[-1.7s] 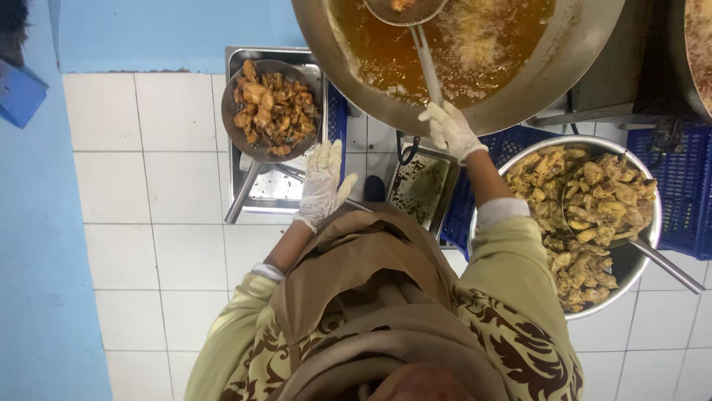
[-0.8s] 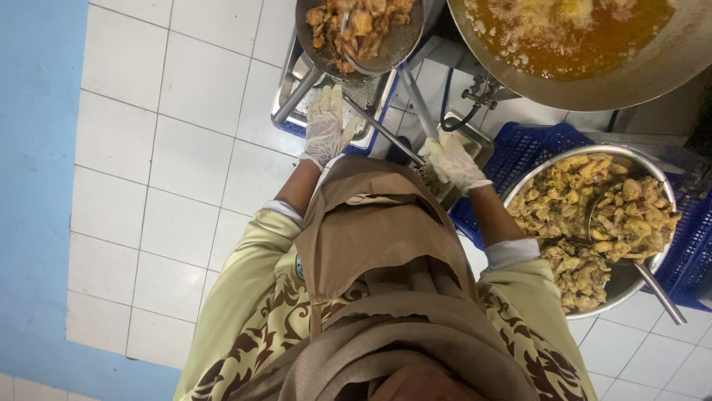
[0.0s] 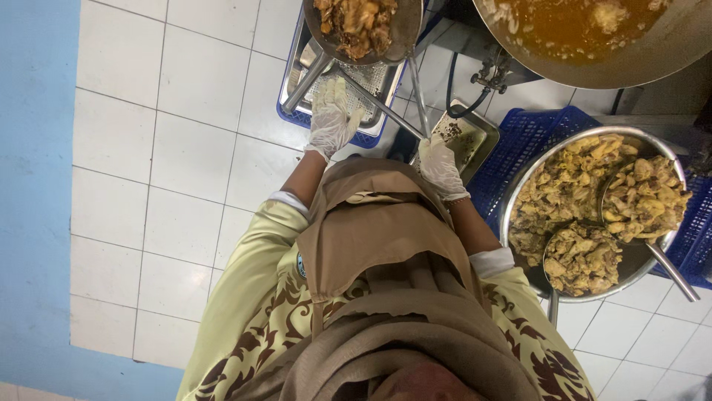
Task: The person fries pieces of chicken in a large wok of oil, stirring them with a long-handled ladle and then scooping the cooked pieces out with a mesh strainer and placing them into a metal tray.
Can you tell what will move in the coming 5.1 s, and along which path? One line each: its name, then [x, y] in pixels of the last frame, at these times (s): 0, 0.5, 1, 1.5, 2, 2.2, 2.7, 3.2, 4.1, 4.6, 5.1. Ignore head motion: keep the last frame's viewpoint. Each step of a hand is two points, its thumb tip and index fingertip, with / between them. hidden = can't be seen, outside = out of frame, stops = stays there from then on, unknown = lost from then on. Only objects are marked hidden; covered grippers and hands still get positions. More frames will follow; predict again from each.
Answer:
long-handled mesh strainer: [403, 36] [404, 25] [412, 6] [558, 45] [503, 13] [514, 0] [598, 61] [523, 3] outside outside outside
left hand: [362, 112]/[338, 78] [363, 113]/[342, 79] [366, 110]/[346, 75] [384, 109]/[370, 64] [394, 110]/[386, 63] [394, 109]/[386, 63] [398, 110]/[394, 60] [396, 110]/[388, 59] [394, 112]/[388, 63] [389, 112]/[377, 65] [388, 113]/[375, 66]
right hand: [424, 142]/[428, 145] [420, 141]/[423, 137] [425, 127]/[422, 127] [520, 123]/[520, 128] [500, 120]/[491, 129] [503, 114]/[495, 126] [546, 170]/[546, 150] [509, 52]/[488, 58] [542, 96]/[532, 106] [515, 61]/[511, 58] [524, 30]/[524, 40]

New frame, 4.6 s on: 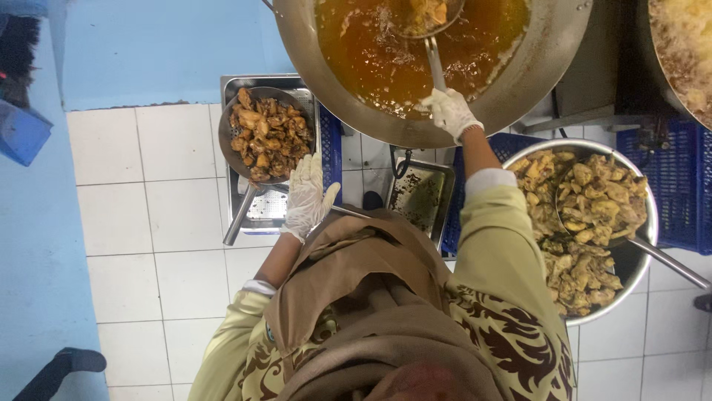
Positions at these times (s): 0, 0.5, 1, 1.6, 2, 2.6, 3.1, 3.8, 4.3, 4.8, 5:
long-handled mesh strainer: [426, 18] [412, 18] [358, 80] [270, 131] [262, 147] [253, 149] [245, 152] [260, 123] [264, 125] [289, 130] [276, 150]
scoop of golden fried chicken pieces: [426, 12] [404, 36] [378, 66] [300, 107] [284, 125] [289, 123] [285, 127] hidden hidden hidden hidden
left hand: [338, 186]/[314, 154] [338, 187]/[313, 155] [345, 189]/[321, 159] [321, 204]/[295, 180] [319, 205]/[292, 183] [316, 214]/[288, 190] [320, 209]/[294, 185] [321, 210]/[297, 185] [322, 207]/[300, 180] [323, 208]/[300, 182] [303, 214]/[278, 192]
right hand: [430, 107]/[426, 105] [415, 89]/[420, 95] [416, 160]/[424, 163] [371, 184]/[376, 188] [366, 198]/[367, 200] [354, 181]/[359, 192] [351, 200]/[357, 207] [342, 160]/[334, 167] [356, 183]/[344, 192] [369, 184]/[376, 192] [386, 191]/[387, 194]

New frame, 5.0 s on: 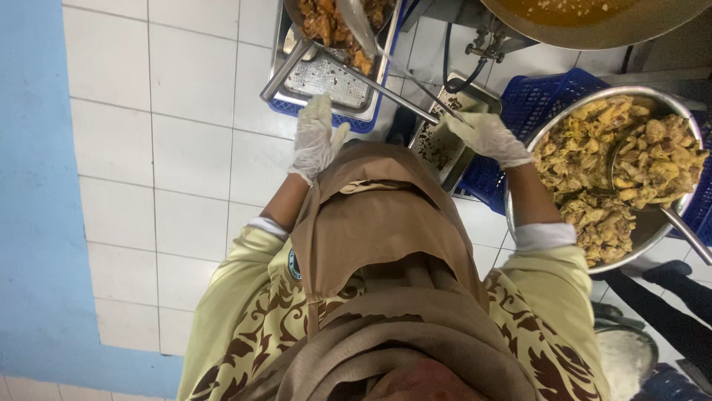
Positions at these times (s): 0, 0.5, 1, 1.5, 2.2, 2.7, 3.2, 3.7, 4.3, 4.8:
long-handled mesh strainer: [360, 31] [329, 107] [315, 82] [308, 82] [322, 116] stops
large perforated steel skimmer: [596, 231] [596, 231] [596, 231] [596, 231] [596, 231] [596, 231] [543, 177] [539, 211] [521, 209] [530, 216]
heap of yellow marinated chicken pieces: [599, 227] [599, 227] [599, 227] [599, 227] [599, 227] [599, 227] [547, 176] [543, 210] [524, 209] [534, 214]
left hand: [346, 127]/[324, 92] [329, 142]/[301, 110] [331, 140]/[307, 107] [335, 141]/[321, 102] [407, 161]/[416, 125] [457, 165]/[471, 136] [441, 181]/[433, 172] [439, 200]/[432, 207] [438, 211]/[430, 221] [443, 222]/[434, 230]
right hand: [452, 123]/[448, 126] [435, 135]/[440, 126] [399, 133]/[413, 130] [406, 147]/[404, 132] [425, 154]/[436, 143] [464, 157]/[492, 152] [447, 207]/[449, 211] [425, 220]/[423, 222] [421, 234]/[418, 235] [428, 250]/[424, 253]

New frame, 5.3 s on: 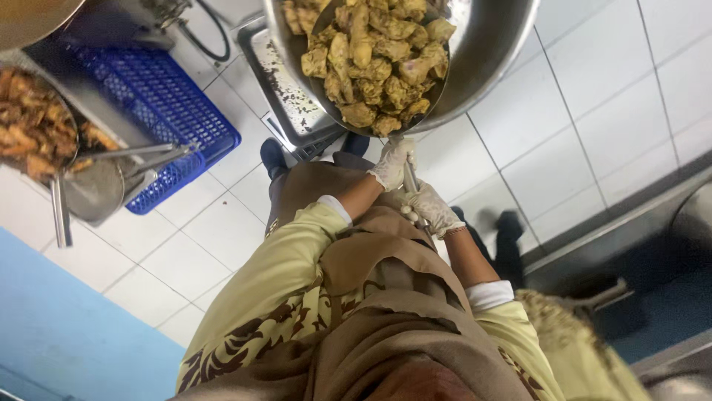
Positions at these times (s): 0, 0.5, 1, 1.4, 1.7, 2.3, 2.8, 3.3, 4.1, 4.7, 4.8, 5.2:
large perforated steel skimmer: [378, 72] outside outside outside outside outside hidden outside hidden hidden hidden hidden
heap of yellow marinated chicken pieces: [376, 65] outside outside outside outside outside outside outside outside hidden hidden hidden
left hand: [413, 144]/[411, 146] [369, 29]/[376, 28] outside outside outside outside outside outside outside outside outside outside
right hand: [397, 196]/[398, 194] [354, 116]/[363, 107] outside outside outside outside outside outside outside outside outside outside

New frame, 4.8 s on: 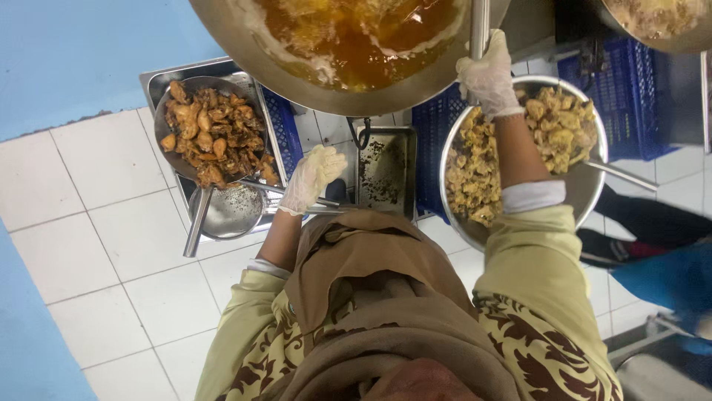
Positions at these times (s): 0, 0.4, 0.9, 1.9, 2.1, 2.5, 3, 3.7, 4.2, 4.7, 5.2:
large perforated steel skimmer: [479, 20] [458, 68] [455, 96] [432, 155] [430, 186] [429, 195] [434, 188] [532, 163] stops
long-handled metal ladle: [265, 187] [265, 187] [265, 187] [265, 187] [265, 187] [265, 187] [265, 187] [265, 187] [265, 187] [271, 130] [261, 135]
left hand: [316, 147]/[335, 151] [336, 144]/[343, 146] [331, 122]/[336, 123] [286, 135]/[279, 123] [284, 152]/[276, 140] [315, 175]/[303, 159] [310, 185]/[288, 162] [317, 177]/[296, 154] [288, 165]/[264, 143] [266, 167]/[240, 151] [263, 155]/[240, 137]
right hand: [462, 66]/[473, 45] [445, 136]/[454, 116] [440, 152]/[446, 138] [448, 247]/[436, 235] [439, 269]/[433, 265] [437, 272]/[440, 277] [459, 273]/[469, 262] [350, 174]/[350, 160] [342, 166]/[336, 141] [338, 157]/[341, 153] [383, 149]/[392, 146]

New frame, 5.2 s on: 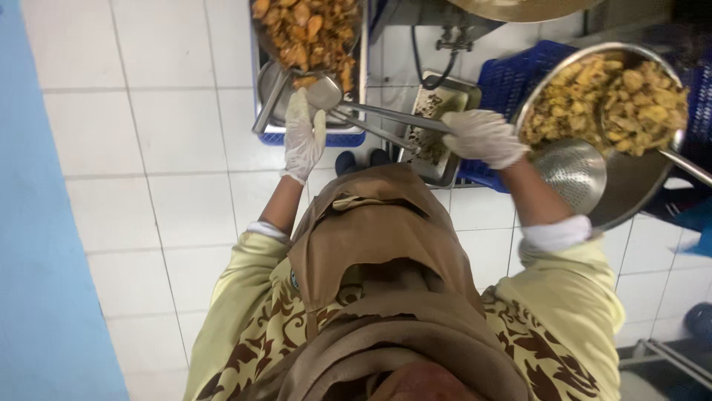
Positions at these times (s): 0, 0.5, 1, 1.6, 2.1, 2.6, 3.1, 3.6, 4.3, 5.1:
long-handled metal ladle: [378, 111] outside outside outside outside outside outside outside outside outside
left hand: [320, 114]/[301, 89] [419, 96]/[408, 46] [419, 76]/[408, 32] [383, 78]/[370, 46] [384, 75]/[372, 47] [386, 73]/[375, 41] [388, 74]/[373, 42] [383, 79]/[367, 49] [386, 71]/[374, 38] [385, 75]/[373, 43]
right hand: [449, 137]/[458, 135] [632, 77]/[653, 82] [604, 32]/[605, 41] outside outside [614, 22]/[623, 24] [586, 31]/[560, 31] outside [551, 22]/[561, 23] [594, 29]/[592, 18]

